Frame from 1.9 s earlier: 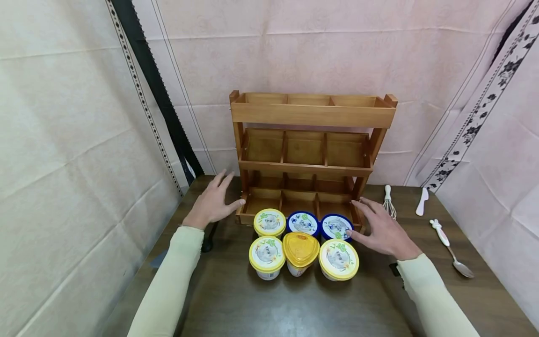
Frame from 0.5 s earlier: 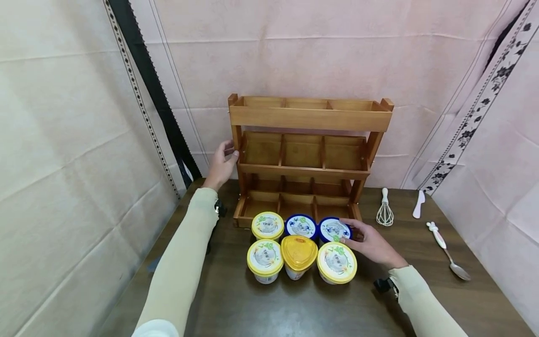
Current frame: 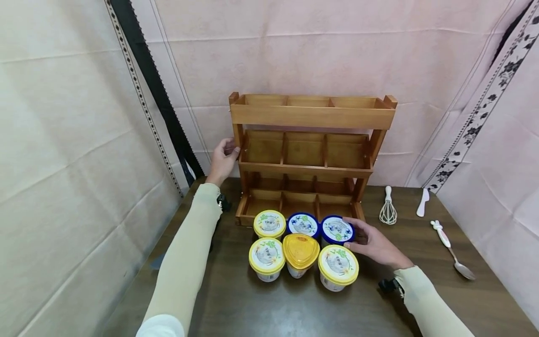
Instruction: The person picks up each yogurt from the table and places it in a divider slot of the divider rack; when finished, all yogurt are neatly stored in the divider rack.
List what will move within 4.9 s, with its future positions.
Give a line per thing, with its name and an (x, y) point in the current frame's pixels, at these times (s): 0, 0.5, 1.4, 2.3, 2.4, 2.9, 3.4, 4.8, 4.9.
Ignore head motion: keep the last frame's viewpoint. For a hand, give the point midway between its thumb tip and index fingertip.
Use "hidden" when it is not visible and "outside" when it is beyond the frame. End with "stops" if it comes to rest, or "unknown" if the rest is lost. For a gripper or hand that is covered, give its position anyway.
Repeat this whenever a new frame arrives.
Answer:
blue-lidded yogurt cup: (338, 232) (337, 233) (342, 225) (340, 205) (340, 204) (335, 206) (336, 208) stops
right hand: (342, 231) (342, 231) (349, 219) (347, 199) (346, 198) (341, 201) (343, 205) (346, 228) (345, 230)

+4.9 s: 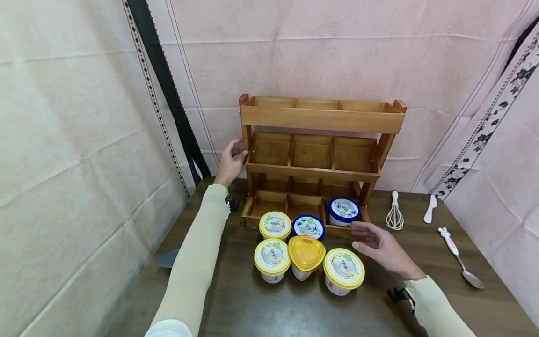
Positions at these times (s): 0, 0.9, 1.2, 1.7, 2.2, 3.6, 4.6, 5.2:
yogurt cup with round yellow lid: (344, 271) (343, 273) (344, 273) (346, 261) (349, 239) (319, 198) (309, 199) (304, 202)
right hand: (351, 233) (344, 264) (345, 267) (349, 254) (351, 232) (322, 193) (311, 195) (306, 201)

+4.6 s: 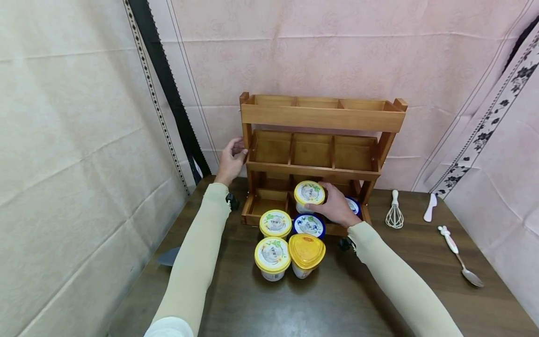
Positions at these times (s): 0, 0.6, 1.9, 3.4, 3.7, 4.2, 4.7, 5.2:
blue-lidded yogurt cup: (309, 227) (309, 227) (309, 227) (311, 228) (314, 226) (314, 216) (304, 204) (291, 197)
right hand: (311, 194) (306, 199) (315, 211) (315, 230) (319, 226) (321, 215) (310, 203) (296, 195)

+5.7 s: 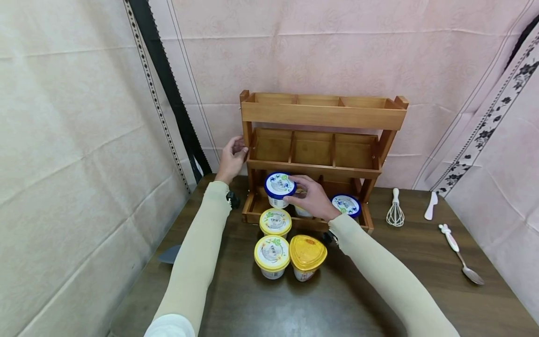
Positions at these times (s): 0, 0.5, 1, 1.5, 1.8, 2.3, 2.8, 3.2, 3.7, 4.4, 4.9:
blue-lidded yogurt cup: (280, 190) (272, 192) stops
right hand: (285, 188) (276, 191) (273, 193) (272, 194) (272, 193) (276, 193) (286, 199) (297, 213) (303, 230) (306, 250) (310, 246)

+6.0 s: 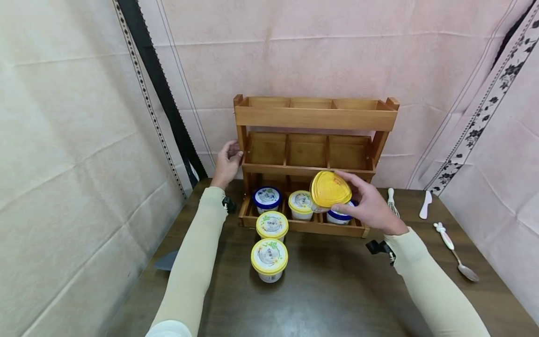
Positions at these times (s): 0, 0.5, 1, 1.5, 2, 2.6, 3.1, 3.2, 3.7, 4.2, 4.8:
yogurt cup with triangular yellow lid: (330, 191) (347, 161) (357, 152) (352, 153) stops
right hand: (332, 189) (351, 160) (360, 149) (360, 150) (364, 157) (354, 179) (322, 200) (315, 203) (288, 218) (276, 227) (274, 228)

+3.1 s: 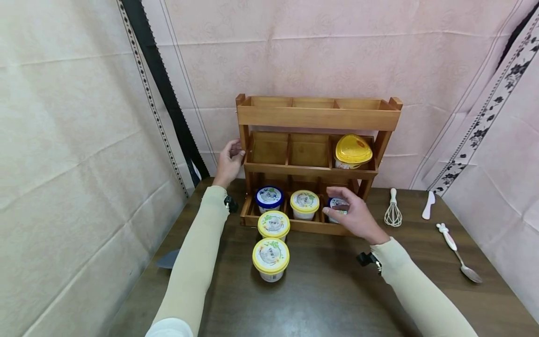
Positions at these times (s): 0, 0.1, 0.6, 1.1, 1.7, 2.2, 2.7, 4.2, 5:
yogurt cup with round yellow lid: (274, 226) (274, 226) (274, 226) (273, 226) (273, 225) (276, 221) (283, 205) (307, 147) (306, 151)
right hand: (324, 199) (317, 203) (290, 218) (278, 226) (275, 227) (278, 220) (286, 205) (308, 149) (307, 154)

